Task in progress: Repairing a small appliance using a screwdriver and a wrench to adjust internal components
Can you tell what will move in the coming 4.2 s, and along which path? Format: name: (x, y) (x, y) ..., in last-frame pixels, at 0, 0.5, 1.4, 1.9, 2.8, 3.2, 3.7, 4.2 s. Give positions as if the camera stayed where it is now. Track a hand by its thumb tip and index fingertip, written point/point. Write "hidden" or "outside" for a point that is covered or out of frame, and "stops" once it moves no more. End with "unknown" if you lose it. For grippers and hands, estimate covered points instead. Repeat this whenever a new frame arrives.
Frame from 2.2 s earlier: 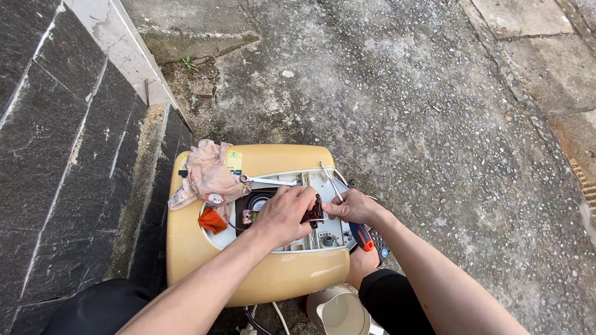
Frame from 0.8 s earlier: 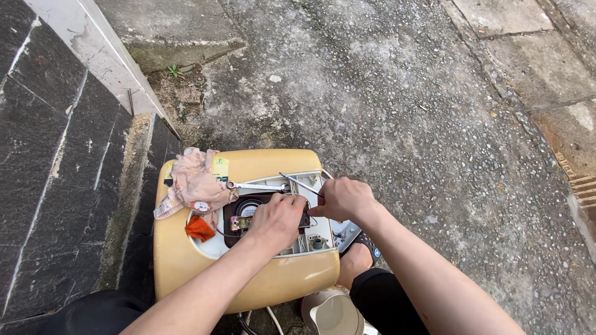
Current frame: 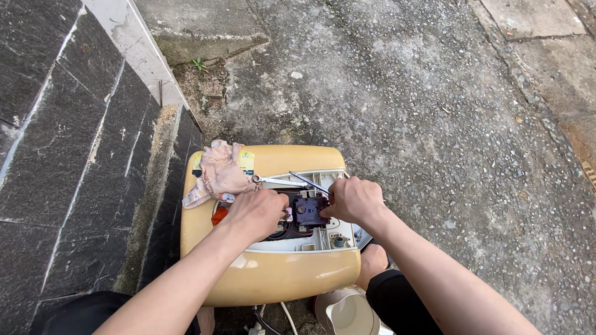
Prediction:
orange and blue screwdriver: (326, 192) (323, 195) (312, 161) (255, 164) (277, 191) (254, 178) (246, 181) (246, 179)
left hand: (279, 214)/(277, 215) (291, 214)/(287, 211) (307, 171)/(302, 170) (246, 148)/(221, 127) (289, 199)/(280, 170) (265, 181)/(254, 156) (257, 180)/(246, 158) (254, 181)/(245, 160)
right hand: (325, 212)/(335, 205) (316, 214)/(333, 202) (366, 112)/(326, 138) (308, 199)/(306, 191) (297, 208)/(306, 204) (291, 213)/(299, 208) (297, 204)/(301, 204) (318, 179)/(317, 176)

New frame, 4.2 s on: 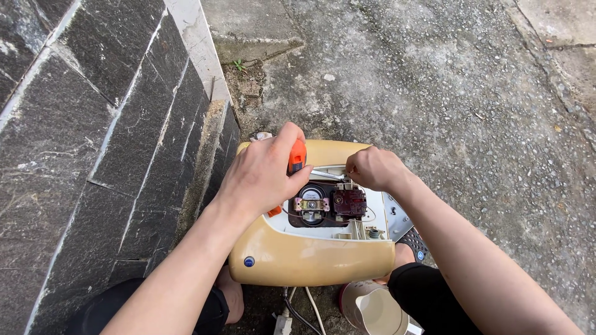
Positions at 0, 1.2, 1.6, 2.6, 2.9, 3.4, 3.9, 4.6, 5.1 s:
orange and blue screwdriver: (297, 164) (294, 164) (284, 165) (288, 160) (294, 159) (294, 160) (295, 160) (302, 162) (300, 164)
left hand: (305, 166)/(297, 146) (298, 169)/(294, 144) (288, 170)/(281, 145) (295, 163)/(289, 137) (299, 163)/(292, 139) (298, 166)/(293, 141) (299, 164)/(295, 141) (307, 164)/(302, 145) (306, 167)/(300, 146)
right hand: (353, 174)/(350, 171) (322, 193)/(325, 196) (321, 192)/(323, 195) (318, 183)/(306, 193) (306, 196)/(303, 197) (304, 204)/(299, 209) (297, 204)/(295, 210) (301, 202)/(304, 195) (302, 204)/(302, 196)

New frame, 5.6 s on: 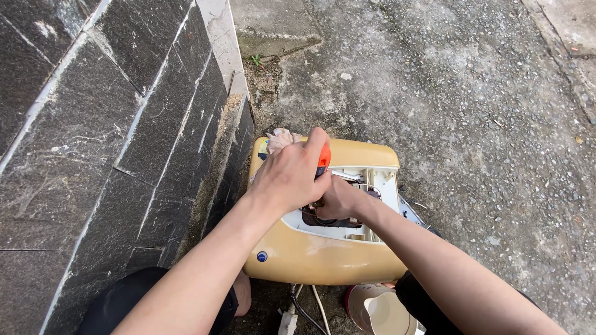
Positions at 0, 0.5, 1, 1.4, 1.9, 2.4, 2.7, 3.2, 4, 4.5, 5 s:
orange and blue screwdriver: (322, 167) (329, 170) (318, 162) (324, 165) (323, 165) (314, 156) (313, 154) (293, 135) (288, 128) (283, 126) (281, 126)
small metal screw: hidden hidden hidden hidden hidden hidden hidden (310, 188) (315, 176) stops
left hand: (327, 172)/(321, 153) (333, 178)/(328, 160) (326, 165)/(318, 141) (327, 171)/(322, 151) (326, 172)/(322, 153) (322, 159)/(314, 137) (321, 157)/(313, 135) (306, 134)/(290, 107) (298, 120)/(277, 92) (292, 116)/(270, 90) (290, 116)/(267, 90)
right hand: (312, 204)/(313, 197) (315, 212)/(315, 197) (310, 214)/(309, 200) (312, 222)/(315, 216) (316, 218)/(313, 219) (313, 217)/(313, 206) (306, 213)/(312, 209) (311, 190)/(309, 183) (319, 176)/(315, 171) stops

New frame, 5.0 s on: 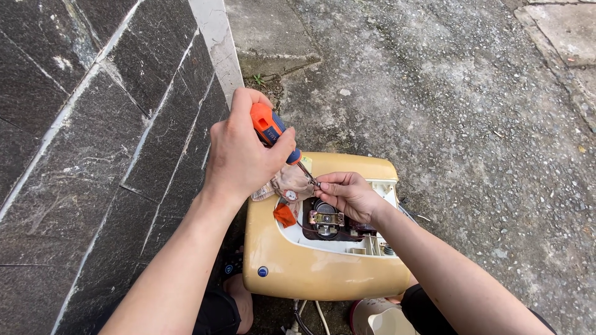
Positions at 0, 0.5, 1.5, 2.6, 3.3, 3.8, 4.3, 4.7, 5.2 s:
orange and blue screwdriver: (280, 140) (276, 140) (312, 168) (330, 182) (320, 175) stops
left hand: (288, 130)/(266, 107) (276, 124)/(253, 106) (323, 170)/(314, 146) (336, 193)/(337, 168) (344, 185)/(335, 169) (339, 179)/(331, 166) (337, 177)/(330, 166) (335, 175)/(328, 164) (335, 180)/(332, 161)
right hand: (322, 185)/(318, 181) (324, 184)/(319, 178) (321, 214)/(318, 205) (316, 215)/(317, 207) (310, 215)/(310, 203) (308, 209)/(314, 212) (309, 209)/(315, 208) (308, 212)/(313, 212) (310, 213)/(312, 210)

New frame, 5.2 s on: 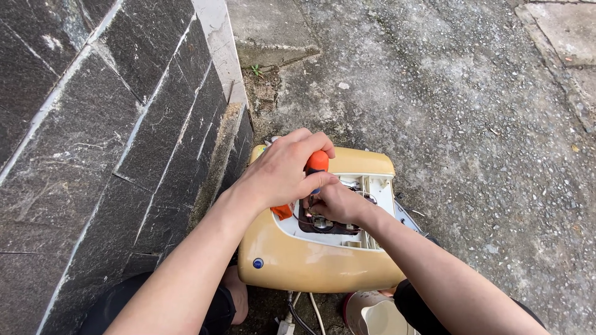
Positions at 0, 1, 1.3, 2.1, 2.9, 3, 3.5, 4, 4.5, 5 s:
orange and blue screwdriver: (317, 169) (328, 172) (324, 172) (322, 173) (320, 177) (322, 182) (327, 176) (326, 175) (323, 175) (323, 179)
left hand: (332, 177)/(330, 158) (340, 179)/(350, 163) (340, 185)/(343, 165) (335, 185)/(337, 162) (328, 188)/(338, 170) (327, 194)/(339, 177) (332, 186)/(350, 164) (333, 179)/(348, 159) (339, 175)/(346, 155) (338, 179)/(346, 162)
right hand: (306, 209)/(308, 206) (314, 204)/(308, 185) (316, 198)/(321, 189) (320, 220)/(324, 206) (317, 219)/(322, 208) (318, 219)/(323, 209) (318, 219)/(323, 208) (317, 218)/(321, 207) (314, 208)/(325, 194) (326, 192)/(329, 188)

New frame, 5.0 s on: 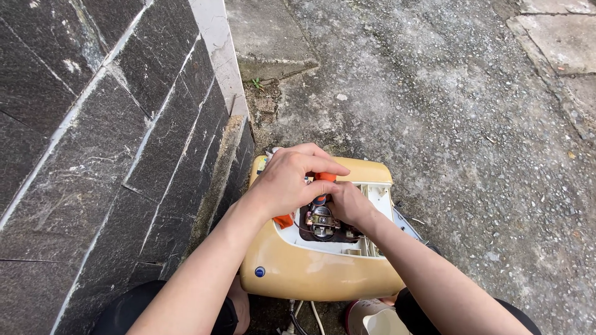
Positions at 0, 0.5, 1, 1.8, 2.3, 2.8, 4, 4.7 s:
orange and blue screwdriver: (323, 188) (327, 182) (328, 186) (327, 185) (328, 187) (332, 186) (336, 180) (331, 178)
left hand: (338, 187)/(345, 171) (342, 190)/(348, 169) (339, 185)/(350, 163) (342, 188)/(347, 171) (341, 189)/(349, 173) (344, 191)/(355, 175) (342, 182)/(356, 165) (339, 180)/(350, 165)
right hand: (327, 201)/(330, 196) (327, 205)/(330, 199) (327, 215)/(330, 210) (334, 210)/(339, 201) (328, 201)/(333, 189) (331, 200)/(336, 193) (317, 272)/(331, 242) (313, 280)/(329, 241)

